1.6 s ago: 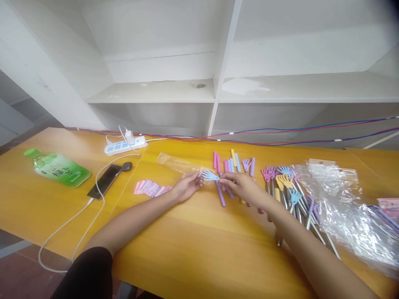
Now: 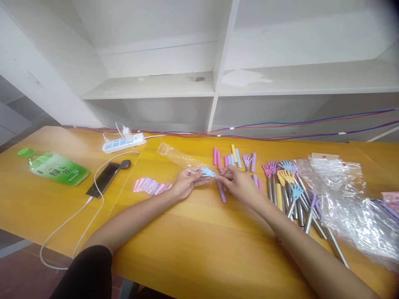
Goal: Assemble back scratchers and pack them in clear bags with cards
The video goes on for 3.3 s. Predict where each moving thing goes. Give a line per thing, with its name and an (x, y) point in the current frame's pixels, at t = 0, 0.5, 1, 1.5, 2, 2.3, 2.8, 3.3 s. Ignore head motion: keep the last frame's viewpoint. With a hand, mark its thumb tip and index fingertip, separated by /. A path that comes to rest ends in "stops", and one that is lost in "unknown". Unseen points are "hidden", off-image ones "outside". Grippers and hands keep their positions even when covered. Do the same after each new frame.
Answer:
blue back scratcher: (215, 175) (215, 176) (211, 181) (205, 176) (199, 174) (192, 173) (192, 171) (192, 170)
long clear plastic bag: (183, 159) (192, 162) (184, 160) (179, 161) (176, 163) (183, 167) (188, 169) (191, 169)
left hand: (203, 172)/(204, 170) (212, 183)/(210, 180) (201, 172)/(202, 174) (206, 178)/(203, 176) (204, 177)/(201, 173) (209, 183)/(206, 178) (213, 191)/(212, 187) (213, 191)/(212, 185)
right hand: (216, 176)/(223, 178) (212, 178)/(219, 181) (211, 187)/(217, 183) (214, 182)/(218, 183) (218, 187)/(219, 184) (208, 186)/(212, 189) (212, 185)/(211, 185) (213, 198)/(211, 190)

